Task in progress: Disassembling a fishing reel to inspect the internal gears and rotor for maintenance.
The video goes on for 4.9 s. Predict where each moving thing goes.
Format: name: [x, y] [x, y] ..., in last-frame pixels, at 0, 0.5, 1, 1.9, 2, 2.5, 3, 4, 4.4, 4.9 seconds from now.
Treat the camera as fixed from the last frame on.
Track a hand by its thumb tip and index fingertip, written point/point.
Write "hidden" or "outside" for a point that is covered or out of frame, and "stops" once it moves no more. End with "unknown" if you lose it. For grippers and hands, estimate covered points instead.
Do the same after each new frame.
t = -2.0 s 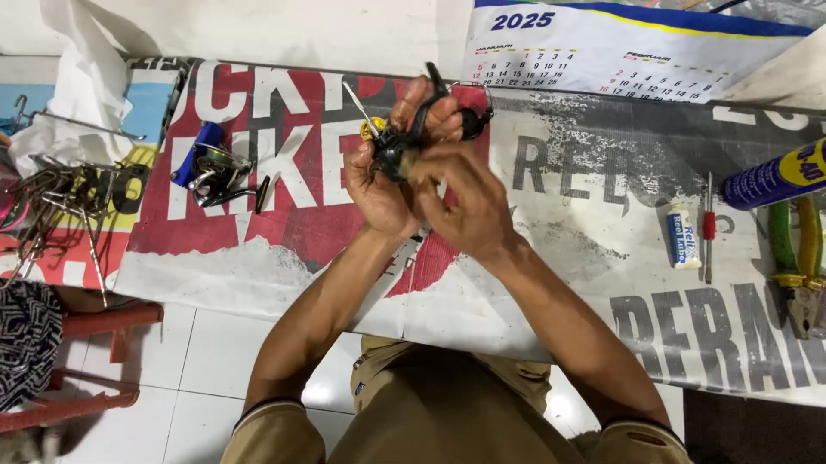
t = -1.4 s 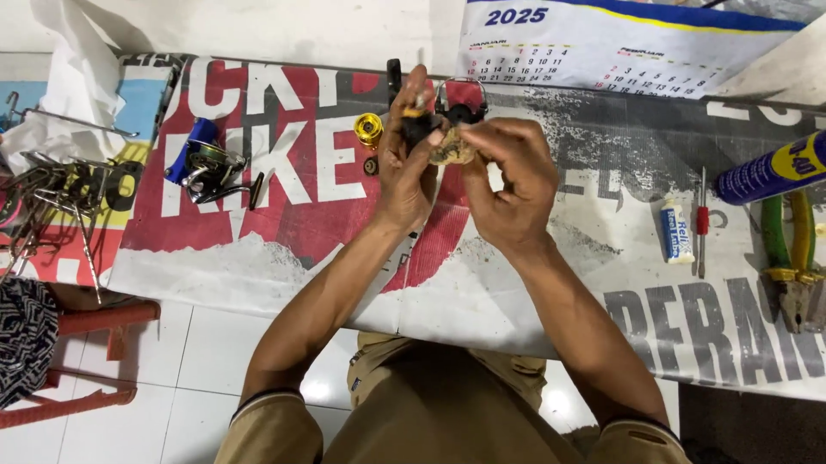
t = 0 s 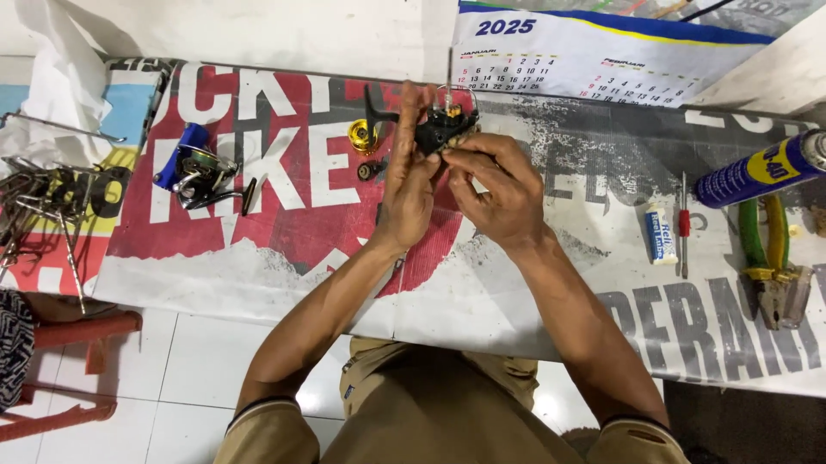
black fishing reel body: [439, 130] [439, 132] [439, 134] [442, 140] [442, 140] [437, 137] [442, 145] [430, 132] [446, 137] [454, 143]
crumpled stained tissue: [458, 139] [450, 159] hidden hidden hidden hidden hidden hidden [481, 177] [521, 157]
left hand: [434, 154]/[407, 91] [413, 157]/[377, 136] [437, 145]/[337, 105] [419, 164]/[415, 124] [413, 168]/[411, 130] [404, 159]/[395, 117] [412, 170]/[384, 138] [408, 161]/[408, 120] [446, 162]/[421, 104] [438, 162]/[451, 142]
right hand: [456, 161]/[450, 151] [461, 162]/[452, 151] [458, 164]/[448, 144] [443, 174]/[427, 149] [445, 176]/[429, 160] [438, 170]/[426, 151] [445, 180]/[425, 168] [409, 204]/[423, 160] [484, 182]/[482, 157] [534, 153]/[542, 110]

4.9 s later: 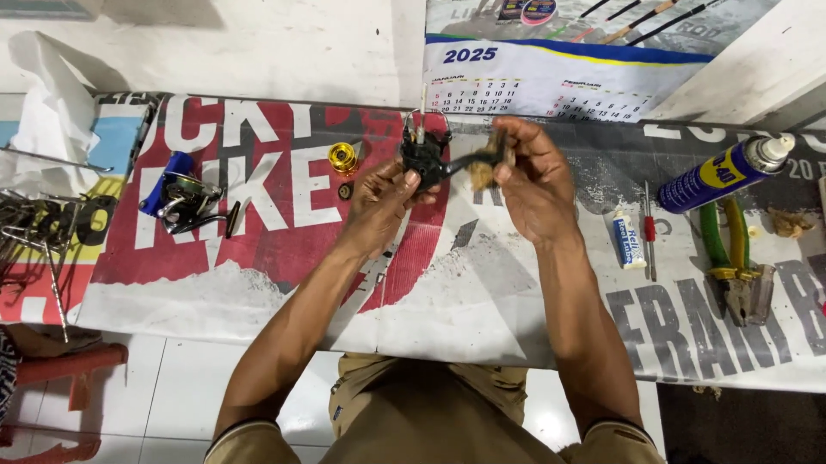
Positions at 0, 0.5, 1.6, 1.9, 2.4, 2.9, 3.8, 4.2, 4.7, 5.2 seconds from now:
black fishing reel body: [425, 160] [428, 155] [413, 148] [411, 147] [401, 138] [406, 143] [406, 148] [407, 150] [421, 150] [429, 148]
crumpled stained tissue: [485, 170] [456, 140] [439, 182] [442, 161] [423, 166] [424, 164] [427, 160] [436, 150] [442, 151] [453, 148]
left hand: [412, 178]/[423, 159] [429, 175]/[431, 154] [407, 164]/[409, 146] [407, 166]/[406, 148] [395, 161]/[396, 141] [399, 155]/[402, 133] [407, 159]/[408, 138] [415, 165]/[409, 142] [431, 176]/[420, 149] [435, 183]/[420, 146]
right hand: [496, 166]/[502, 127] [468, 156]/[462, 135] [433, 186]/[435, 159] [457, 169]/[452, 148] [423, 194]/[414, 187] [425, 175]/[423, 169] [426, 185]/[415, 174] [441, 179]/[427, 160] [453, 168]/[438, 151] [453, 176]/[440, 168]

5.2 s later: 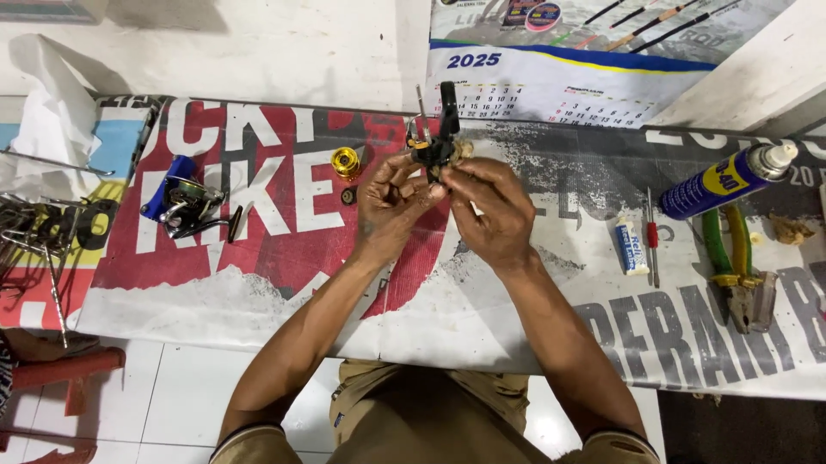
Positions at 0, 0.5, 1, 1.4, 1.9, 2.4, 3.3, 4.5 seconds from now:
black fishing reel body: [434, 153] [428, 157] [423, 164] [391, 155] [369, 151] [419, 167] [356, 166] [396, 134]
crumpled stained tissue: [458, 153] [450, 161] [455, 136] [530, 105] [411, 179] hidden hidden [402, 216]
left hand: [440, 188]/[425, 151] [434, 192]/[418, 157] [422, 187]/[422, 157] [379, 173]/[389, 147] [353, 159]/[381, 165] [407, 167]/[427, 170] [346, 146]/[390, 148] [379, 138]/[428, 119]
right hand: [458, 181]/[445, 174] [454, 189]/[438, 181] [460, 163]/[445, 154] [544, 107]/[534, 88] [395, 207]/[374, 196] [424, 209]/[414, 206] [346, 159]/[343, 143] [413, 224]/[398, 219]

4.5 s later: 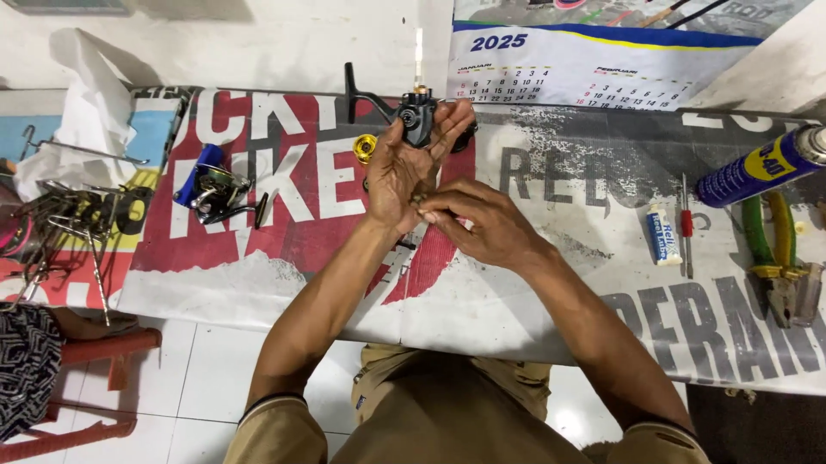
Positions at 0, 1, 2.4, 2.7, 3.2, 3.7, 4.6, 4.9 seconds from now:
black fishing reel body: [416, 120] [404, 120] [382, 128] [384, 130] [373, 131] [374, 118] [379, 113] [355, 111]
crumpled stained tissue: [421, 202] [396, 154] [430, 130] [425, 119] [451, 114] [430, 129] hidden hidden
left hand: [398, 124]/[448, 104] [412, 155]/[414, 120] [378, 156]/[398, 138] [374, 136]/[406, 108] [353, 134]/[404, 111] [352, 119]/[406, 104] [357, 117]/[411, 96] [335, 118]/[380, 97]
right hand: [431, 211]/[417, 205] [400, 163]/[393, 135] [424, 131]/[422, 108] [421, 122]/[428, 94] [439, 119]/[455, 84] [420, 138]/[438, 87] [403, 150]/[401, 140] [399, 178]/[382, 162]

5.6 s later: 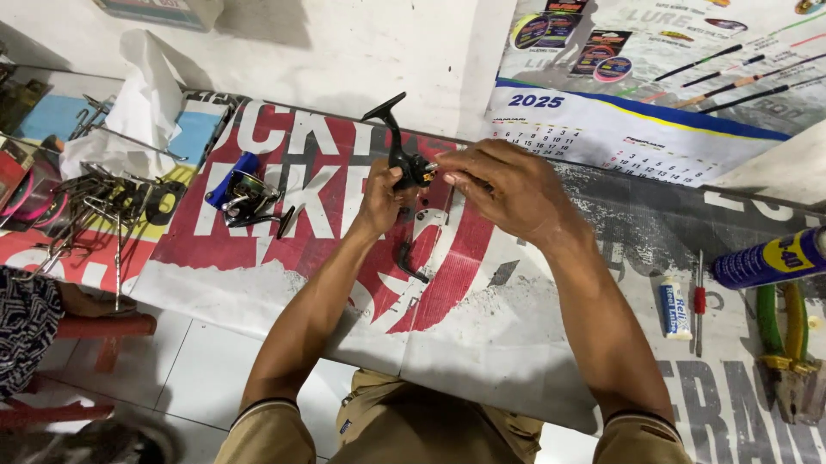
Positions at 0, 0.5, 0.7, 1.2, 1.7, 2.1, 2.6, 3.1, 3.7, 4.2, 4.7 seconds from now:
left hand: [408, 168]/[416, 196] [411, 176]/[427, 207] [385, 149]/[424, 198] [382, 143]/[425, 198] [392, 148]/[420, 166] [375, 152]/[410, 155] [379, 149]/[411, 154] [378, 155]/[410, 163] [385, 153]/[409, 161] [387, 156]/[411, 163] [384, 163]/[407, 166]
right hand: [451, 176]/[438, 161] [452, 175]/[443, 170] [451, 165]/[446, 163] [456, 159]/[449, 160] [434, 171]/[439, 176] [434, 175]/[428, 172] stops

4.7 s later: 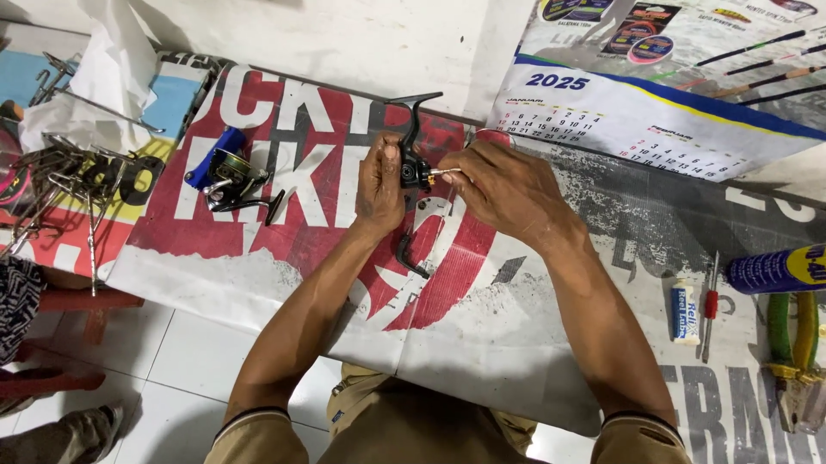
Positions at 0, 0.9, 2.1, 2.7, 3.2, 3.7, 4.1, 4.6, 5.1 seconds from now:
right hand: [449, 172]/[440, 167] [447, 178]/[446, 174] [447, 182]/[438, 170] [449, 180]/[443, 175] [448, 180]/[440, 172] [448, 180]/[441, 175] [446, 181]/[442, 183] [448, 182]/[439, 177] [448, 181]/[449, 187]

